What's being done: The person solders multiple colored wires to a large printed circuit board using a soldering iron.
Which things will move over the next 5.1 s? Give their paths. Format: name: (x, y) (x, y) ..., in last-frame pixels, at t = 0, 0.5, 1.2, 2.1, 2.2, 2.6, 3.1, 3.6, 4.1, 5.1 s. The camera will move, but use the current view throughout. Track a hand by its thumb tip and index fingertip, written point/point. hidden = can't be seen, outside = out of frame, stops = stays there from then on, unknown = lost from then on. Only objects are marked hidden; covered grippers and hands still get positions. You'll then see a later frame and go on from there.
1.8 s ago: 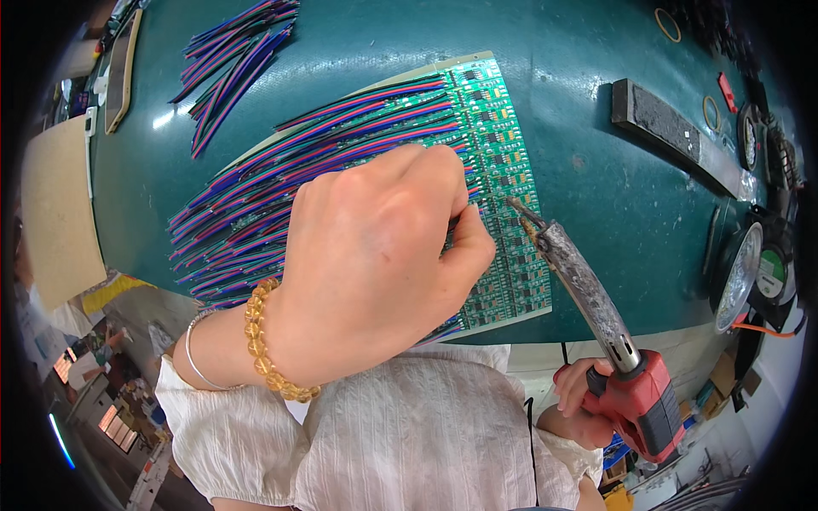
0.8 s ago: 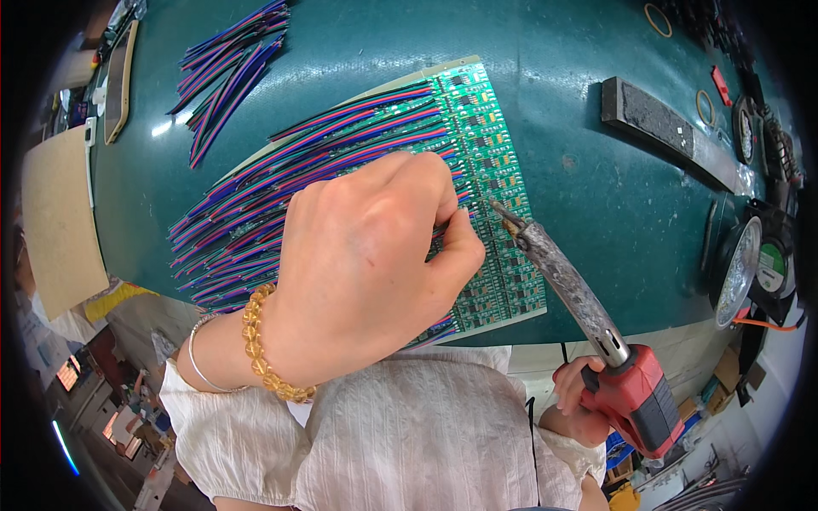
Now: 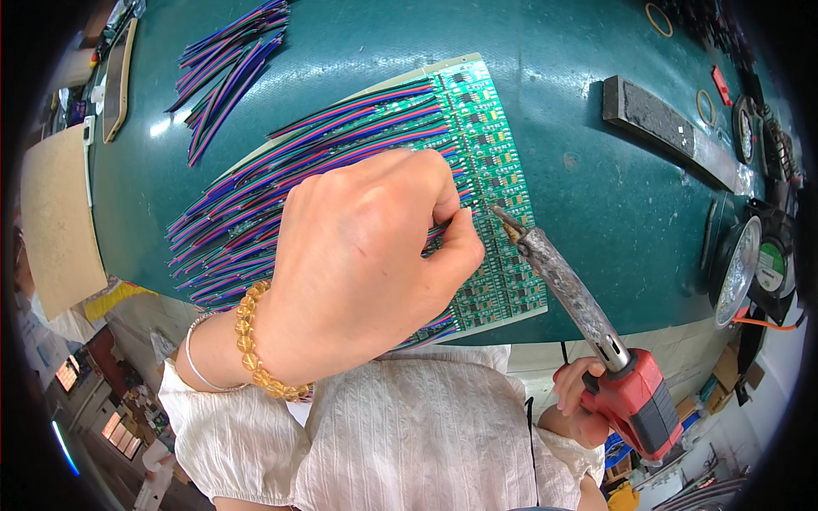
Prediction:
red-handled soldering gun: (606, 349) (608, 355) (602, 355) (616, 338) (618, 336) (643, 322) (642, 329) (642, 335) (652, 348) (599, 345)
multicolored ribbon wire: (436, 233) (439, 231) (437, 231) (417, 227) (417, 225) (377, 227) (377, 227) hidden hidden hidden
multicolored ribbon wire: hidden hidden hidden hidden hidden hidden (256, 84) (441, 258) (430, 251) (446, 242)
left hand: (442, 217)/(423, 220) (447, 212)/(428, 215) (447, 214)/(428, 217) (439, 207)/(418, 211) (437, 205)/(416, 210) (250, 99)/(241, 96) (254, 96)/(252, 81) (393, 236)/(398, 229) (452, 230)/(443, 234) (449, 229)/(434, 232)
right hand: (582, 450)/(586, 353) (601, 457)/(593, 358) (596, 452)/(592, 361) (581, 390)/(578, 387) (590, 396)/(587, 378) (624, 429)/(611, 335) (619, 425)/(620, 338) (618, 429)/(618, 340) (619, 439)/(621, 353) (567, 406)/(567, 394)

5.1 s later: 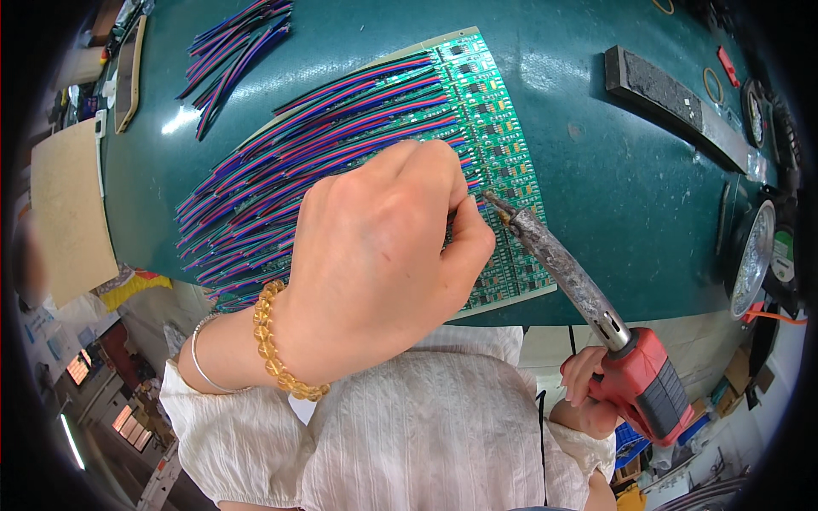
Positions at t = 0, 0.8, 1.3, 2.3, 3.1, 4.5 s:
red-handled soldering gun: (611, 332) (615, 344) (612, 346) (614, 341) (645, 314) (654, 315)
multicolored ribbon wire: (452, 217) (451, 220) (453, 221) (440, 223) hidden (393, 219)
left hand: (456, 204)/(440, 206) (456, 200)/(441, 206) (457, 203)/(442, 205) (452, 202)/(437, 207) (403, 137)/(370, 133) (286, 67)/(281, 55)
right hand: (579, 396)/(578, 383) (576, 445)/(598, 349) (582, 440)/(595, 354) (575, 396)/(575, 396) (624, 418)/(622, 327) (633, 413)/(631, 326)

